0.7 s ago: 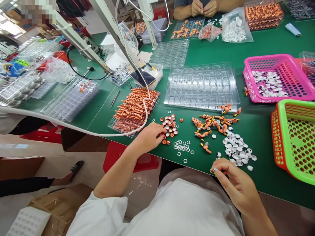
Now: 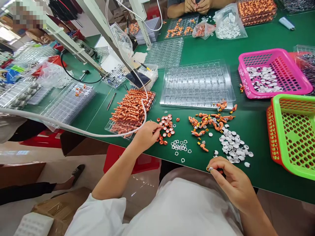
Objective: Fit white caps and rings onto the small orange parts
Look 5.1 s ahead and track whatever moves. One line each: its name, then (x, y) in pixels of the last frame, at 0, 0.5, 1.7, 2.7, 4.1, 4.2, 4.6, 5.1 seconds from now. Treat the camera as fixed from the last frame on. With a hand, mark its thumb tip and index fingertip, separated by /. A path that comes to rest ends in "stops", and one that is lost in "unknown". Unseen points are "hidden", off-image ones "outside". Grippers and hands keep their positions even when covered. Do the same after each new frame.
orange curved earphone body with yellow tab: (211, 169) (210, 164) (219, 166) (217, 164) (215, 163) stops
small round orange cap with white inside: (162, 128) (187, 141) (208, 159) (209, 160) (207, 162) (207, 162) (206, 161) (203, 161)
left hand: (159, 129)/(164, 128) (184, 139)/(186, 138) (210, 159)/(211, 157) (209, 163)/(212, 157) (206, 164)/(216, 162) (206, 164)/(215, 161) (205, 164)/(212, 160) (203, 164)/(207, 158)
right hand: (213, 170)/(211, 172) (212, 168)/(209, 167) (220, 164)/(220, 165) (219, 162)/(218, 165) (211, 162)/(214, 168) (211, 162)/(213, 167) (208, 161)/(210, 165) (211, 162)/(212, 167)

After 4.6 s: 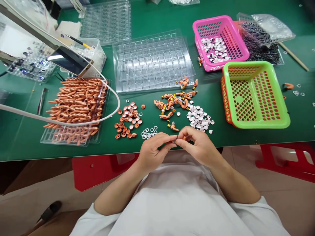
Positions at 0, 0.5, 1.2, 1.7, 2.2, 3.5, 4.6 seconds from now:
right hand: (176, 140)/(179, 143) (178, 141)/(179, 145) (179, 144)/(178, 143) (180, 143)/(181, 147) (182, 143)/(183, 146) (178, 142)/(178, 146) (180, 141)/(180, 144)

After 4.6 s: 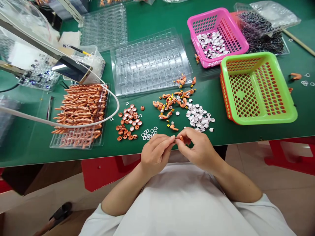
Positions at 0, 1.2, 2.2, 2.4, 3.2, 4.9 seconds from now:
orange curved earphone body with yellow tab: (181, 138) (183, 139) (168, 137) (165, 135) (168, 130) (152, 132)
small round orange cap with white inside: hidden (175, 141) (158, 138) (150, 136) (157, 127) (136, 132)
left hand: (172, 144)/(178, 139) (174, 143)/(178, 138) (158, 141)/(159, 135) (152, 138)/(152, 132) (160, 131)/(157, 123) (137, 133)/(136, 127)
right hand: (179, 140)/(179, 143) (179, 139)/(181, 145) (166, 137)/(170, 141) (164, 135)/(165, 139) (167, 133)/(164, 130) (152, 132)/(151, 133)

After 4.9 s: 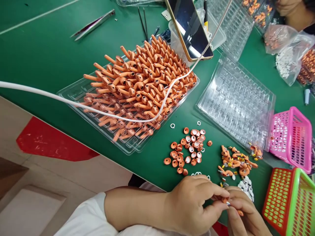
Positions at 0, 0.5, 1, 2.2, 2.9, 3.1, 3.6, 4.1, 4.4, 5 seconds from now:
orange curved earphone body with yellow tab: (234, 208) (249, 220) outside (250, 227) (244, 224) (245, 224) (241, 218) (237, 213) (239, 216) (241, 231)
small round orange cap with white inside: (225, 200) (233, 209) (245, 231) (239, 222) (235, 221) (233, 219) (233, 216) (231, 215) (233, 217) (233, 221)
left hand: (228, 205)/(231, 196) (238, 218)/(236, 204) outside/(246, 223) (240, 230)/(242, 219) (235, 226)/(241, 220) (232, 223)/(239, 218) (230, 220)/(240, 215) (229, 217)/(240, 216) (228, 218)/(244, 220) outside
right hand: (230, 206)/(230, 205) (250, 219)/(248, 222) outside (248, 229)/outside (242, 225)/(242, 231) (241, 224)/(241, 228) (240, 220)/(237, 223) (234, 214)/(235, 219) (235, 217)/(235, 216) (239, 233)/(235, 232)

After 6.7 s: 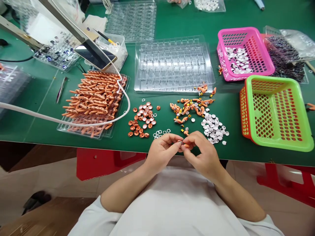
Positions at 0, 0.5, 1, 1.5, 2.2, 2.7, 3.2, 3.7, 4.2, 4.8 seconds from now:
right hand: (186, 147)/(183, 146) (184, 146)/(183, 148) (182, 149)/(183, 151) (186, 147)/(188, 150) (186, 146)/(189, 150) (186, 145)/(189, 148) (185, 145)/(188, 148) (184, 146)/(188, 149) stops

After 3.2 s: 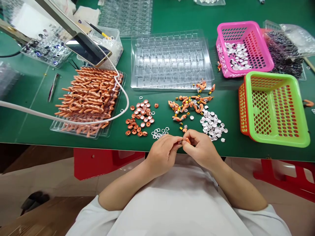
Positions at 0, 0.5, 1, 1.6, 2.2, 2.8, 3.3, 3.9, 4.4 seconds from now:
orange curved earphone body with yellow tab: (187, 140) (187, 141) (187, 140) (187, 140) (188, 142) (187, 139) (193, 139) (191, 144) (194, 143)
right hand: (184, 143)/(187, 146) (183, 144)/(187, 147) (184, 143)/(188, 145) (187, 144)/(189, 146) (184, 143)/(187, 145) (185, 142)/(189, 146) (190, 140)/(192, 145) (191, 144)/(190, 148) (192, 143)/(192, 147)

